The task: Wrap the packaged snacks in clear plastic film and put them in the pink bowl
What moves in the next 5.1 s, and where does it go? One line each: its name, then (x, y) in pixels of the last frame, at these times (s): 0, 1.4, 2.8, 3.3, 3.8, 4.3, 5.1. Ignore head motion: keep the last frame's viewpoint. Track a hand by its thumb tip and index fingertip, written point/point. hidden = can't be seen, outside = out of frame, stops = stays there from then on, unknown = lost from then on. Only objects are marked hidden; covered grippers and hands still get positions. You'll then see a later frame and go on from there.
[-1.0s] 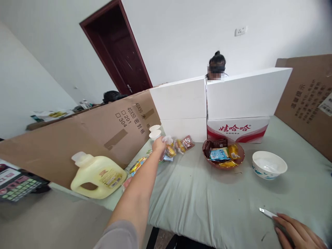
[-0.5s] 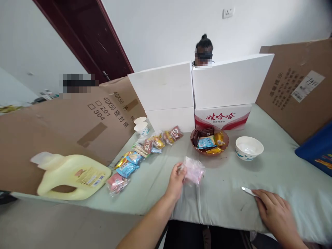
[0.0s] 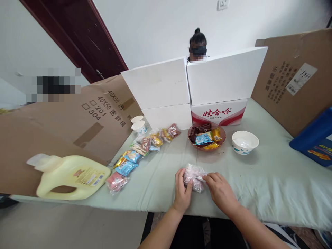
pink snack packet: (195, 178) (203, 189) (196, 133) (205, 134) stops
clear plastic film: (195, 178) (204, 195) (197, 190) (197, 190) (192, 189) (197, 192) (197, 195)
white utility knife: (203, 179) (253, 186) stops
left hand: (191, 180)/(186, 169) (192, 215)/(196, 219) (196, 136)/(192, 132) (203, 147)/(206, 145) (172, 172)/(173, 167) (173, 214)/(180, 205) (176, 208)/(181, 210)
right hand: (211, 183)/(204, 179) (238, 189)/(227, 188) (207, 204)/(206, 181) (208, 200)/(206, 182) (208, 197)/(207, 180) (216, 215)/(211, 192) (225, 230)/(214, 222)

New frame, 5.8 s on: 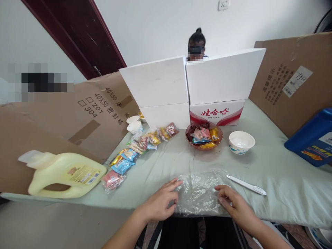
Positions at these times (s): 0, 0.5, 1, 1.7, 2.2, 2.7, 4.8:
clear plastic film: (200, 195) (198, 192) (196, 192) (197, 191) (191, 191) (195, 191) (205, 197)
left hand: (172, 205)/(176, 208) (173, 192)/(177, 193) (173, 181)/(176, 179) (197, 194)/(197, 177) (173, 209)/(175, 192) (167, 193)/(170, 193) (216, 232)/(220, 222)
right hand: (219, 197)/(220, 201) (220, 190)/(217, 185) (219, 187)/(217, 181) (200, 194)/(199, 177) (208, 197)/(206, 182) (226, 205)/(222, 204) unknown

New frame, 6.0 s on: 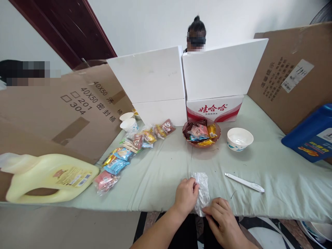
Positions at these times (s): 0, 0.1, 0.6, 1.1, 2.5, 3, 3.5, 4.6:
clear plastic film: (201, 193) (201, 193) (199, 194) (196, 198) (197, 186) (191, 185) (228, 144) (238, 141)
left hand: (196, 185)/(196, 187) (196, 186)/(196, 187) (196, 199)/(194, 180) (193, 213)/(198, 205) (191, 178)/(191, 175) (185, 179)/(191, 176) (187, 180)/(191, 180) (188, 182)/(191, 181)
right hand: (209, 216)/(203, 214) (209, 217)/(204, 217) (203, 190)/(198, 183) (204, 194)/(193, 183) (202, 180)/(201, 175) (189, 206)/(189, 181) (235, 149)/(226, 146) unknown

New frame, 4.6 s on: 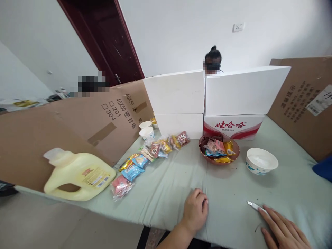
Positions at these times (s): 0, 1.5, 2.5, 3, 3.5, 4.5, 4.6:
brown snack packet: (183, 138) (192, 151) (212, 202) (211, 203) (212, 203) (212, 198) (214, 197)
clear plastic film: (184, 139) (192, 151) (217, 203) (213, 202) (212, 202) (205, 192) (209, 195)
white utility knife: (259, 209) (259, 209) (252, 212) (223, 207) (223, 205) (274, 246) (274, 246)
left hand: (204, 202)/(208, 201) (192, 154)/(194, 153) (208, 212)/(211, 210) (205, 207)/(210, 200) (203, 206)/(207, 200) (183, 181)/(183, 177) (184, 182)/(185, 178)

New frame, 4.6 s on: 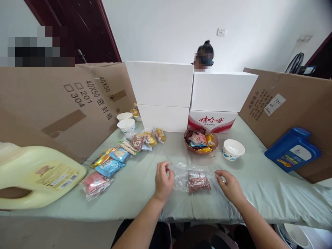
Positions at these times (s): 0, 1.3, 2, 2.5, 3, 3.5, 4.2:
brown snack packet: (198, 181) (199, 168) (191, 144) stops
clear plastic film: (193, 180) (194, 188) (198, 182) (192, 195) (199, 196) (199, 193) (197, 193)
left hand: (171, 172)/(172, 167) (185, 198)/(188, 195) (189, 192)/(191, 190) (183, 177)/(187, 172) (184, 178)/(184, 167) (184, 243)/(187, 213) (174, 178)/(175, 178)
right hand: (218, 175)/(215, 173) (208, 173)/(197, 162) (195, 144)/(193, 141) (202, 213)/(197, 187) (211, 184)/(212, 170) (223, 219)/(217, 215) (223, 189)/(219, 185)

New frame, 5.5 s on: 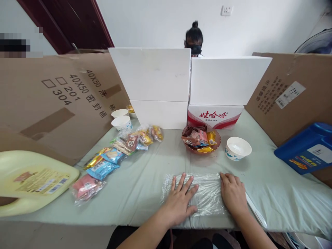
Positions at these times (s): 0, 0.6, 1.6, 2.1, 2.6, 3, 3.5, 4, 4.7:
clear plastic film: (201, 195) (192, 196) (204, 196) (201, 194) (203, 194) (200, 193) (208, 210) (214, 219) (205, 197)
left hand: (196, 209)/(200, 186) (172, 181)/(170, 167) (172, 209)/(176, 209) (170, 183)/(172, 185) (174, 180)/(176, 180) (201, 211)/(199, 186) (191, 193)/(191, 178) (207, 226)/(215, 223) (194, 222)/(202, 222)
right hand: (223, 181)/(219, 174) (212, 202)/(214, 181) (237, 215)/(231, 210) (235, 205)/(231, 200) (232, 197)/(231, 189) (202, 216)/(204, 190) (241, 242)/(229, 231) outside (205, 186)/(204, 183)

